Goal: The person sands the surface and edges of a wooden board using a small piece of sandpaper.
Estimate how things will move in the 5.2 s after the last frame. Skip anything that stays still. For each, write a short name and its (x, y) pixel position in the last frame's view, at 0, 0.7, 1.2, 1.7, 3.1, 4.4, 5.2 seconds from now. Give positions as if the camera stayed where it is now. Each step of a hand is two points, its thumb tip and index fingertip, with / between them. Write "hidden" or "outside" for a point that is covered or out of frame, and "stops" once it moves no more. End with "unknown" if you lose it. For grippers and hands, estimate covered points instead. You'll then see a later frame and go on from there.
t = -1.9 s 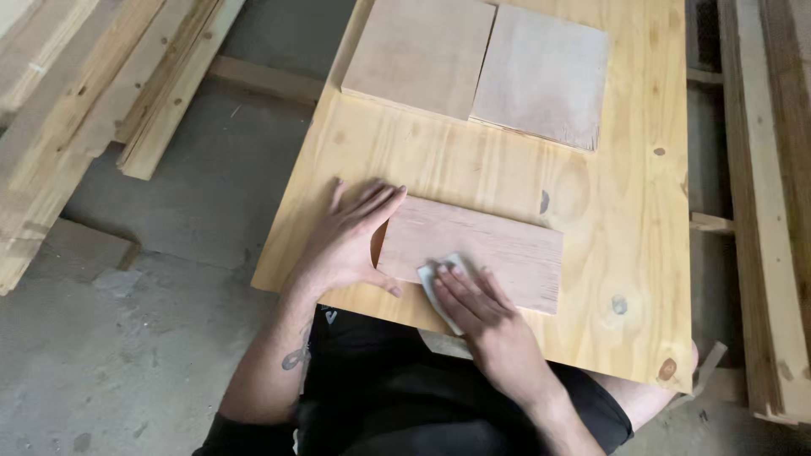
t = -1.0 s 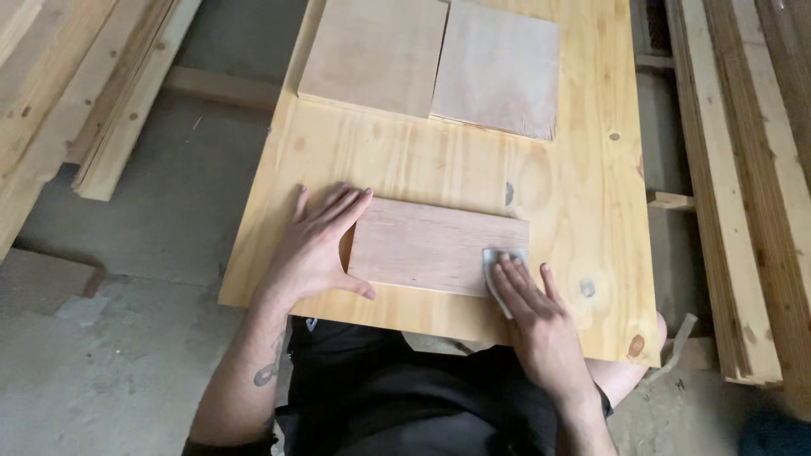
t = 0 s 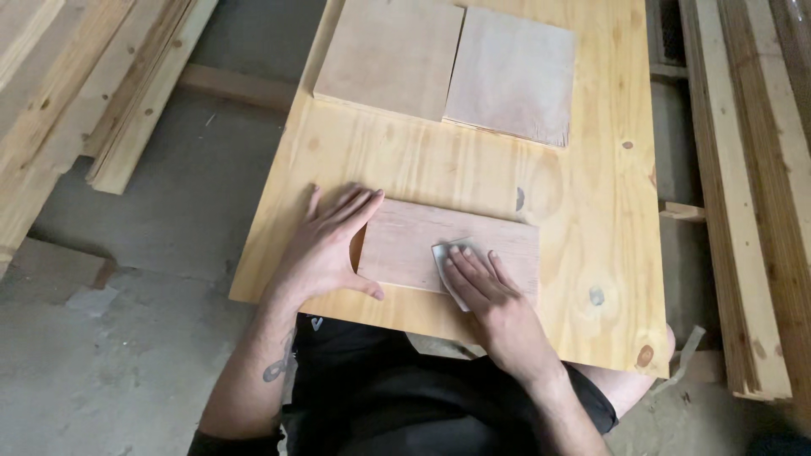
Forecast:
small grey sandpaper piece: (454, 271) (494, 256) (473, 254) (403, 220) (407, 210) (411, 198) (405, 230)
left hand: (384, 311)/(380, 193) (387, 313)/(384, 194) (387, 312)/(384, 191) (386, 299)/(373, 170) (381, 290)/(381, 172) stops
right hand: (462, 303)/(442, 265) (491, 282)/(481, 247) (474, 282)/(459, 245) (379, 293)/(388, 215) (385, 257)/(391, 209) (395, 229)/(393, 194) (387, 275)/(388, 235)

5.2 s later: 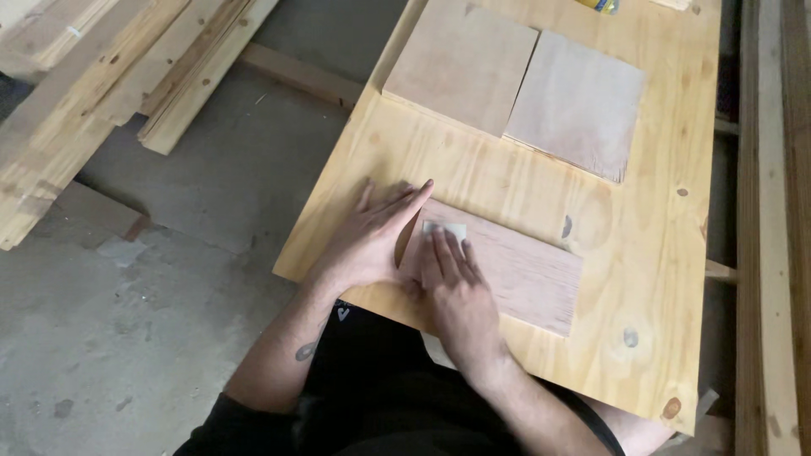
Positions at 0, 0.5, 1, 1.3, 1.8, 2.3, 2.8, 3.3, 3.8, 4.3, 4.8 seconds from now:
small grey sandpaper piece: (444, 238) (454, 228) (449, 215) (455, 209) (450, 204) (444, 200) (439, 196) (437, 203) (558, 276) (519, 308) (608, 334)
left hand: (410, 287)/(432, 176) (410, 293)/(431, 176) (406, 289)/(429, 180) (400, 281)/(427, 178) (407, 287)/(429, 177) (406, 276)/(427, 177) (407, 286)/(429, 180) (412, 298)/(429, 178) (413, 308)/(422, 184) (416, 307)/(430, 198) (420, 300)/(431, 203)
right hand: (418, 279)/(427, 240) (444, 263)/(438, 229) (418, 247)/(432, 209) (426, 232)/(437, 201) (423, 232)/(439, 202) (424, 236)/(432, 203) (430, 233)/(433, 198) (433, 244)/(430, 216) (557, 334)/(552, 274) (532, 360)/(512, 297) (619, 360)/(628, 323)

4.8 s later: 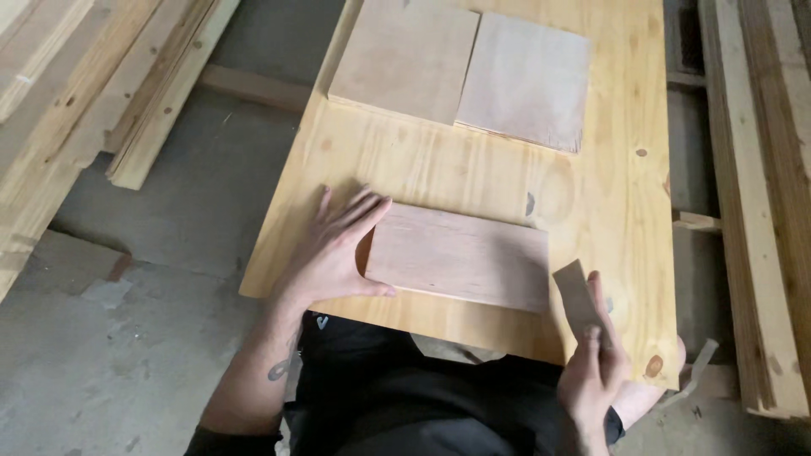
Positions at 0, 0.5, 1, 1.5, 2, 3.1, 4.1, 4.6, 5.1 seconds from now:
narrow plywood board: (457, 256) (472, 254) (470, 230) (469, 252) (474, 247) (476, 245) (467, 243) stops
small grey sandpaper piece: (579, 301) (600, 274) (604, 229) (602, 252) (441, 239) (417, 237) (554, 240) (444, 243) (376, 237)
left hand: (393, 296)/(387, 199) (409, 278)/(387, 220) (376, 191)/(382, 199) (418, 270)/(415, 243) (422, 258)/(418, 235) (408, 249)/(394, 246) (425, 257)/(413, 237) (420, 251)/(405, 233) (411, 250)/(403, 231)
right hand: (593, 325)/(596, 287) (627, 303)/(625, 282) (636, 258)/(625, 242) (591, 297)/(618, 249) (428, 274)/(423, 231) (442, 274)/(401, 230) (532, 261)/(534, 222) (440, 268)/(425, 230) (374, 262)/(348, 226)

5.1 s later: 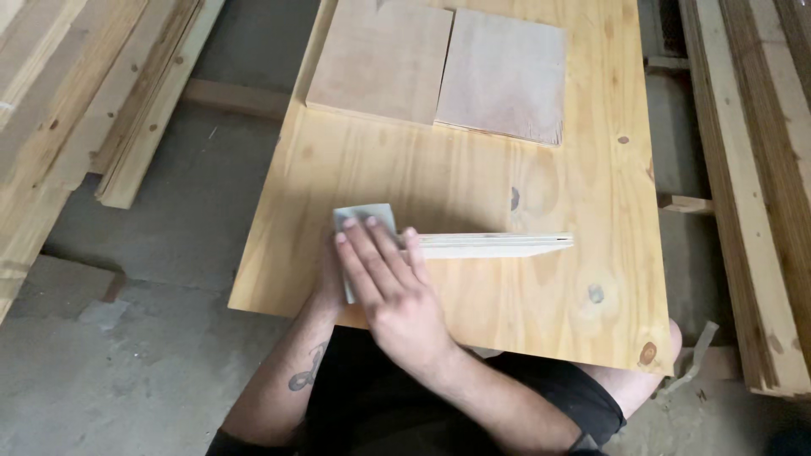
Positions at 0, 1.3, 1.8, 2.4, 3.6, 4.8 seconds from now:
small grey sandpaper piece: (367, 246) (477, 236) (539, 241) (432, 243) (539, 252) (549, 245)
right hand: (366, 271)/(338, 237) (460, 258)/(455, 222) (527, 260)/(521, 224) (438, 263)/(413, 229) (520, 302)/(521, 242) (533, 284)/(537, 229)

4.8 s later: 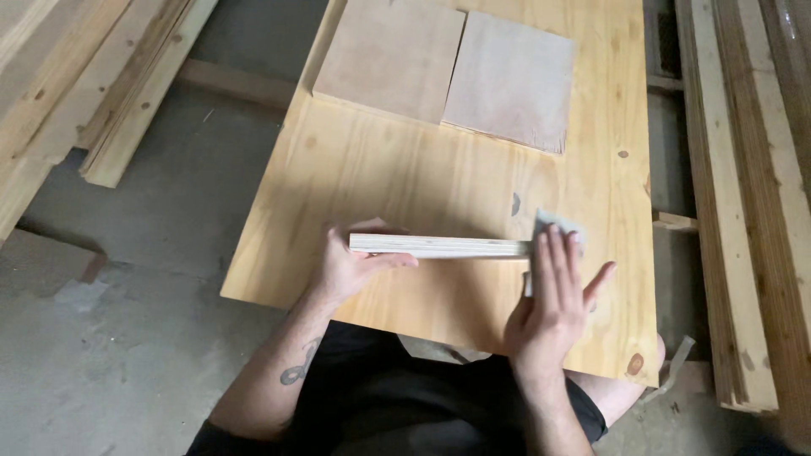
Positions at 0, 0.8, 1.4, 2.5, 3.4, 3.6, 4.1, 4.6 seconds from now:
narrow plywood board: (460, 247) (460, 247) (460, 248) (466, 251) (477, 251) stops
small grey sandpaper piece: (555, 251) (541, 254) (530, 254) (497, 247) (371, 252) (372, 244) (363, 250) (362, 250)
left hand: (417, 266)/(407, 238) (416, 266)/(406, 239) (415, 266)/(406, 241) (419, 265)/(407, 251) (383, 237)/(382, 253) (378, 239)/(385, 248) (382, 241)/(393, 242) (380, 237)/(393, 230)
right hand: (535, 289)/(545, 235) (526, 302)/(523, 244) (525, 293)/(509, 245) (482, 269)/(473, 236) (374, 282)/(343, 252) (370, 273)/(340, 244) (364, 277)/(331, 250) (364, 277)/(328, 251)

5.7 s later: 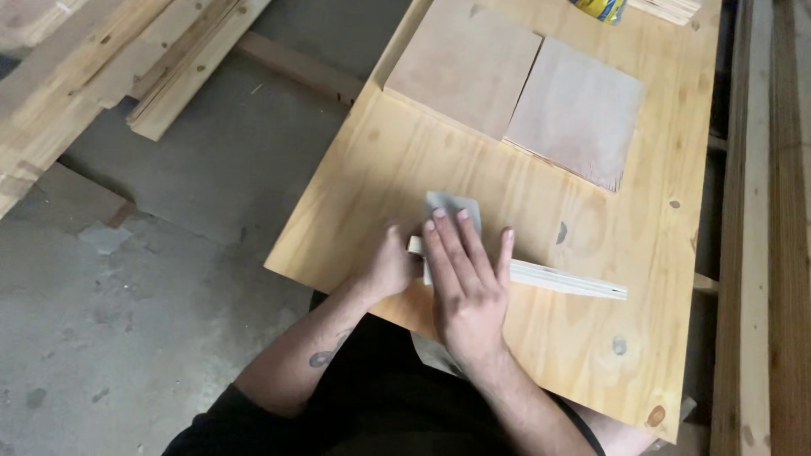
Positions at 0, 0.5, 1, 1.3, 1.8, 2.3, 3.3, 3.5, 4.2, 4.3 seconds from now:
narrow plywood board: (518, 271) (516, 271) (510, 274) (514, 272) (511, 271) (510, 272) (508, 272) (510, 271) (505, 274) (499, 274)
small grey sandpaper piece: (451, 234) (455, 236) (481, 261) (589, 278) (551, 281) (586, 307) (623, 291) (620, 284) (636, 316) (624, 311)
left hand: (422, 242)/(422, 256) (424, 248)/(416, 257) (443, 270)/(433, 260) (464, 280)/(460, 257) (463, 280)/(457, 254) (462, 280)/(456, 253) (462, 281)/(456, 256) (462, 280)/(456, 256) (414, 273)/(475, 257) (396, 262)/(467, 244)
right hand: (437, 262)/(420, 229) (446, 270)/(425, 235) (479, 288)/(465, 258) (565, 309)/(561, 272) (537, 316)/(528, 278) (587, 332)/(598, 311) (592, 336)/(601, 279) (588, 333)/(598, 280) (654, 340)/(658, 315) (643, 334)/(643, 307)

